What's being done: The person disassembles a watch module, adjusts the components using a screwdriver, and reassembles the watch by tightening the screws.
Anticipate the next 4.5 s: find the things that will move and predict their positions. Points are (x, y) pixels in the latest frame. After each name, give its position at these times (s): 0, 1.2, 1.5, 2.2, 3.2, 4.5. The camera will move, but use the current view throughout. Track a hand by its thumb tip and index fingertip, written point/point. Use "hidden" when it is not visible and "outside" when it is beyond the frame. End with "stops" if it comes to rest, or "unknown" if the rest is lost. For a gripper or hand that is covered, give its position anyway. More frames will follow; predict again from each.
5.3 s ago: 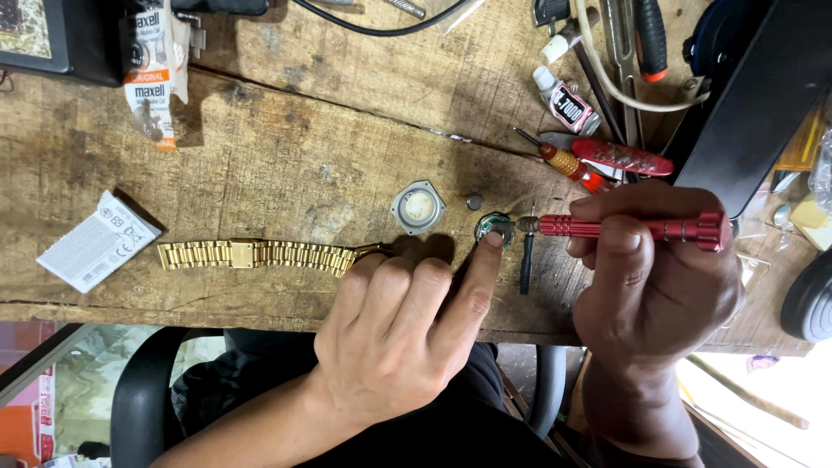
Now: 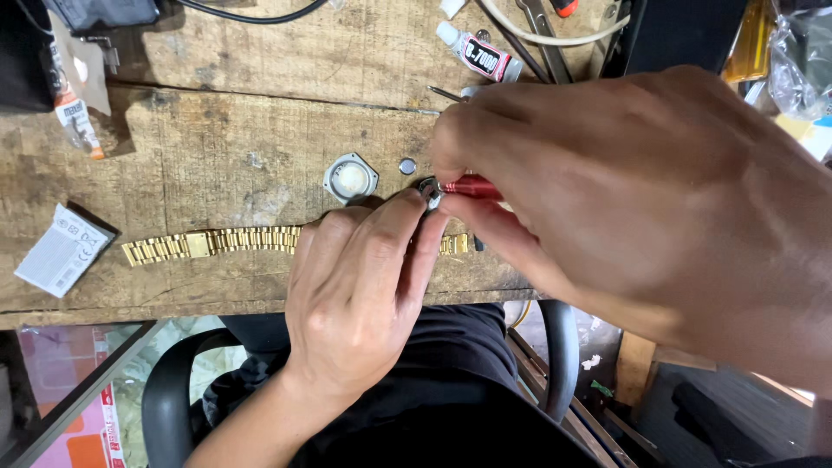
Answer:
red metal precision screwdriver: (476, 187) (578, 242) (540, 239) (528, 231) (525, 233) (502, 240)
left hand: (443, 210)/(416, 198) (382, 213)/(438, 178) (395, 215)/(423, 182) (386, 205)/(400, 178) (369, 202)/(432, 182) (391, 204)/(423, 192)
right hand: (657, 178)/(678, 161) (586, 249)/(581, 225) (547, 246)/(539, 220) (535, 236)/(528, 212) (528, 235)/(522, 211) (456, 250)/(480, 216)

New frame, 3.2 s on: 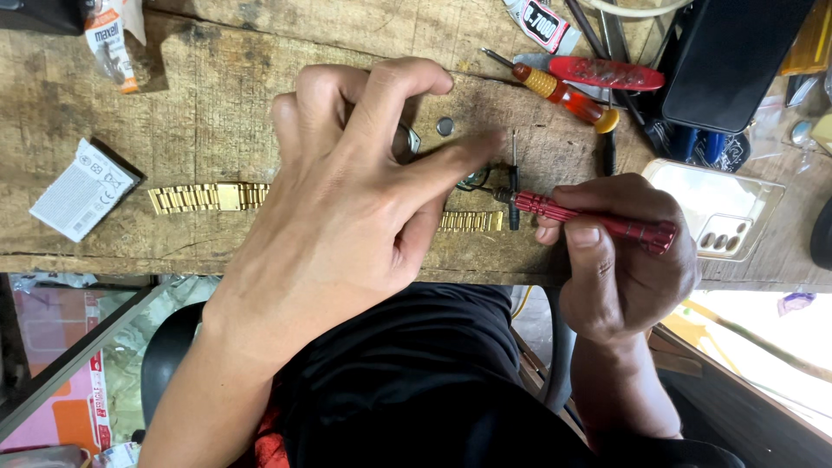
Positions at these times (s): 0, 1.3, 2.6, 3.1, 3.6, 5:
red metal precision screwdriver: (577, 217) (561, 221) hidden hidden (531, 217) (657, 193)
left hand: (417, 172)/(490, 154) (443, 175)/(478, 165) (438, 179)/(468, 168) (431, 183)/(468, 167) (433, 183)/(469, 170) (429, 191)/(459, 174)
right hand: (584, 219)/(572, 195) (507, 229)/(539, 194) unknown

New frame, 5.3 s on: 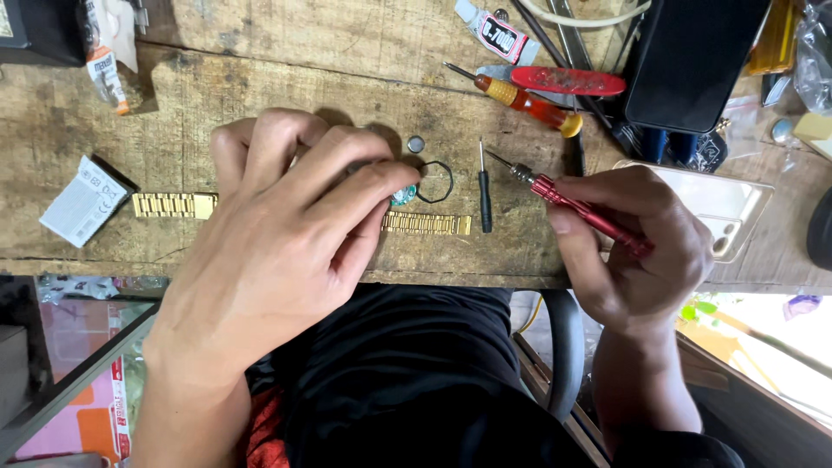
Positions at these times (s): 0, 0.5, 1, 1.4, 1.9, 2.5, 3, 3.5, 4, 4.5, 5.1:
red metal precision screwdriver: (572, 205) (602, 206) (598, 204) (594, 204) (590, 204) (605, 226) (596, 229) (563, 214) (553, 210) (538, 208) (702, 204)
green and white watch module: (403, 194) (407, 198) (403, 195) (409, 196) (411, 195) (453, 238) (483, 275) (532, 268) (532, 270) (529, 266) (313, 158)
left hand: (385, 195)/(406, 177) (393, 199)/(396, 190) (391, 201)/(408, 144) (399, 204)/(422, 153) (402, 202)/(423, 146) (431, 261)/(400, 146) (449, 289)/(434, 199) (517, 269)/(538, 203) (532, 287)/(549, 253) (523, 276)/(539, 265) (314, 152)/(301, 148)
right hand: (558, 203)/(576, 188) (588, 206)/(614, 195) (584, 208)/(612, 196) (580, 208)/(609, 195) (576, 207)/(608, 195) (591, 225)/(626, 216) (587, 233)/(607, 223) (531, 265)/(537, 235) (527, 271)/(539, 238) (516, 268)/(528, 235) (711, 205)/(675, 181)

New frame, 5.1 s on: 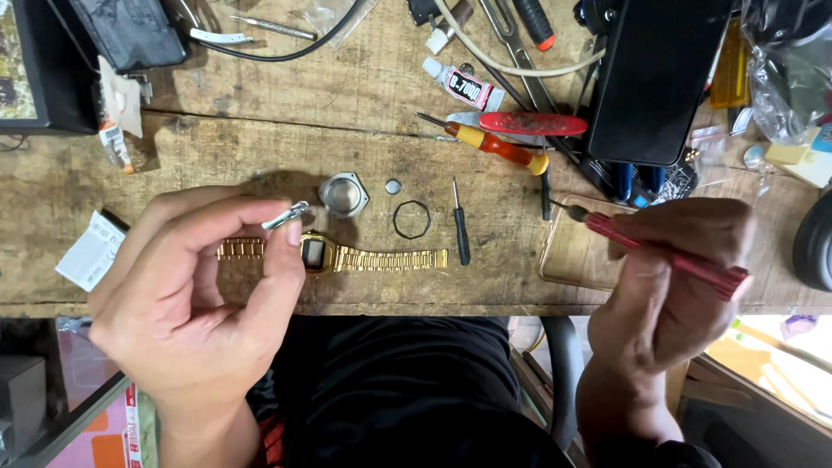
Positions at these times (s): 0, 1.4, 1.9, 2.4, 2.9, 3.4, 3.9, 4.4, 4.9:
red metal precision screwdriver: (647, 246) (623, 135) (634, 161) (684, 228) (615, 214) (611, 213) (616, 224) (606, 269) (561, 273)
green and white watch module: (286, 216) (231, 324) (215, 320) (341, 310) (432, 246) (440, 238) (444, 232) stops
orange and yellow screwdriver: (490, 143) (555, 95) (552, 98) (563, 83) stops
left hand: (287, 210)/(275, 208) (192, 335)/(228, 314) (190, 326)/(214, 308) (343, 316)/(330, 289) (436, 254)/(421, 235) (444, 249)/(430, 228) (449, 246)/(439, 225) stops
right hand: (651, 248)/(625, 222) (581, 108)/(601, 99) (587, 126)/(609, 166) (687, 208)/(665, 209) (627, 214)/(608, 207) (619, 214)/(603, 206) (628, 217)/(607, 217) (638, 276)/(632, 274) (585, 299)/(584, 273)

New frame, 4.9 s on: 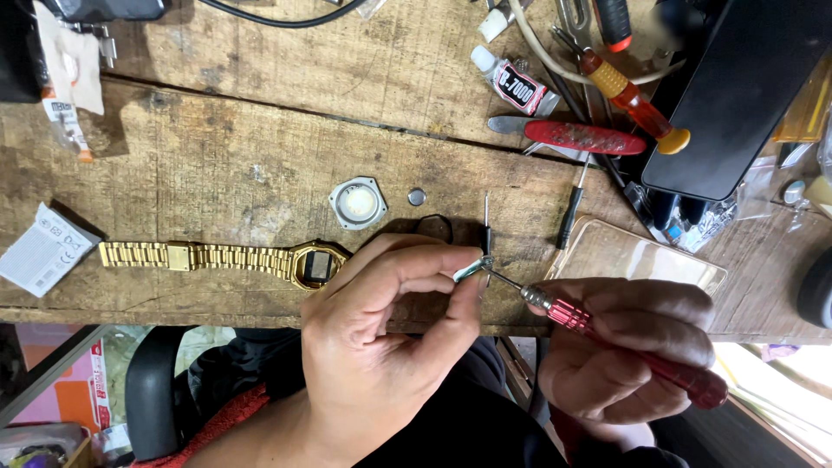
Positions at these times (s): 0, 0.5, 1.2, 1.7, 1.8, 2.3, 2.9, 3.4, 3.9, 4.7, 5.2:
red metal precision screwdriver: (606, 333) (604, 333) (603, 331) (612, 308) (614, 307) (615, 305) (618, 309) (619, 302) (618, 295) (625, 313) (616, 325)
green and white watch module: (472, 268) (471, 268) (470, 270) (476, 271) (478, 273) (482, 278) (495, 277) (497, 279) (497, 281) (485, 273) (487, 273)
left hand: (479, 279)/(471, 258) (476, 279)/(472, 259) (477, 279)/(471, 260) (479, 280)/(481, 252) (483, 280)/(485, 258) (489, 282)/(495, 268) (491, 285)/(498, 272) (493, 287)/(500, 269) (494, 290)/(502, 274) (488, 289)/(482, 259) (489, 285)/(486, 269)
right hand: (633, 369)/(634, 338) (626, 360)/(611, 321) (624, 363)/(619, 330) (653, 335)/(620, 305) (657, 336)/(621, 307) (655, 322)/(612, 298) (663, 338)/(632, 307) (666, 318)/(624, 296) (666, 309)/(620, 288) (671, 340)/(632, 308) (652, 352)/(613, 320)

